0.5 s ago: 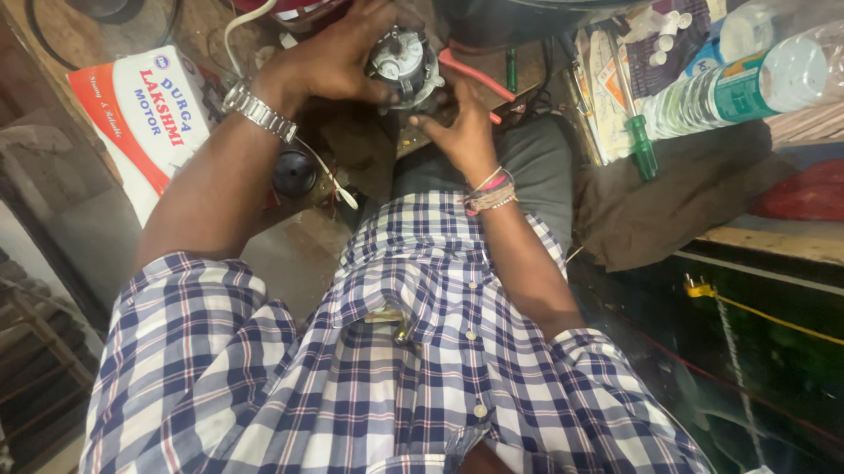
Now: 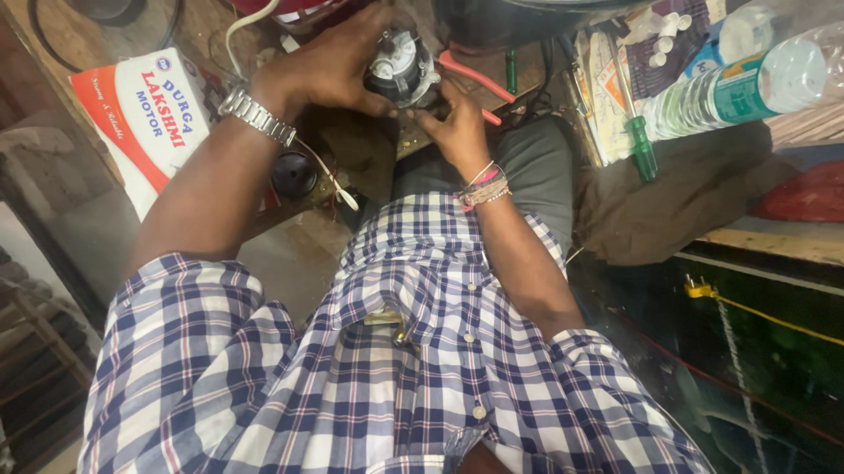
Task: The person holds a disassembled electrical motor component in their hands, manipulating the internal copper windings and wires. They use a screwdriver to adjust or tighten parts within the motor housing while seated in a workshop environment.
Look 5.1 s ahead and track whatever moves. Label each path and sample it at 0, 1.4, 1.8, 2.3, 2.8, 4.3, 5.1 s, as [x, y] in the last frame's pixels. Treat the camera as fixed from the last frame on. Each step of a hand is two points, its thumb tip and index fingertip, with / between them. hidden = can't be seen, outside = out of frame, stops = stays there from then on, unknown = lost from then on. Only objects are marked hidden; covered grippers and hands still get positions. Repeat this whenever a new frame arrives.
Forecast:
left hand: [385, 112]/[408, 22] [386, 116]/[409, 24] [384, 111]/[406, 22] [387, 108]/[406, 20] [380, 101]/[413, 30] [370, 98]/[405, 28] [372, 97]/[408, 29]
right hand: [412, 115]/[425, 89] [424, 84]/[433, 65] [412, 120]/[437, 84] [414, 110]/[432, 81] [416, 112]/[432, 74] [436, 72]/[434, 51] [427, 80]/[430, 69]

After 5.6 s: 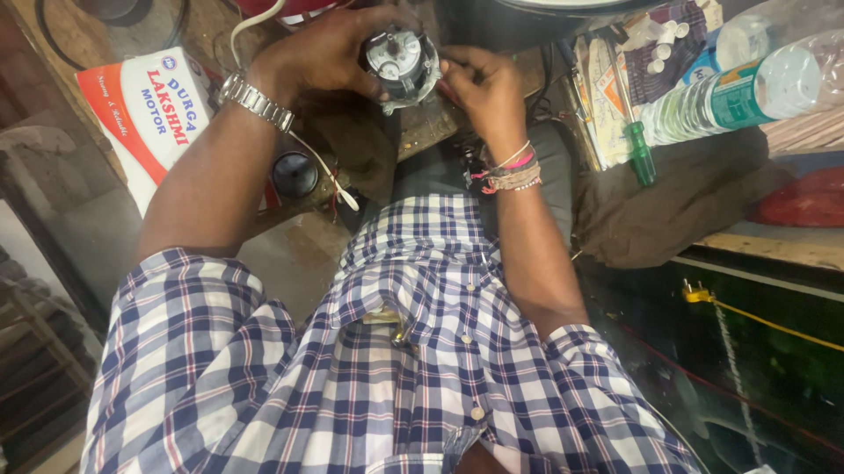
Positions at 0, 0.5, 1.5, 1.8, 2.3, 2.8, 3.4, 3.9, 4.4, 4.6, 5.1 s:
metal electric motor assembly: [401, 67] [400, 67] [407, 60] [421, 70] [424, 68] [424, 69] [425, 69] [416, 78] [419, 80] [414, 70] [417, 82]
left hand: [376, 96]/[412, 28] [375, 95]/[411, 27] [394, 72]/[411, 8] [401, 50]/[412, 12] [402, 79]/[418, 30] [401, 68]/[418, 18] [398, 58]/[422, 15] [408, 26]/[415, 22] [412, 31]/[421, 22] [419, 57]/[423, 22] [423, 76]/[439, 48]
right hand: [444, 66]/[442, 52] [435, 70]/[439, 55] [416, 114]/[447, 65] [424, 110]/[447, 63] [425, 113]/[450, 66] [430, 110]/[451, 67] [418, 114]/[462, 63] [399, 120]/[458, 57] [398, 129]/[461, 51] [399, 118]/[452, 50] [449, 108]/[458, 77]

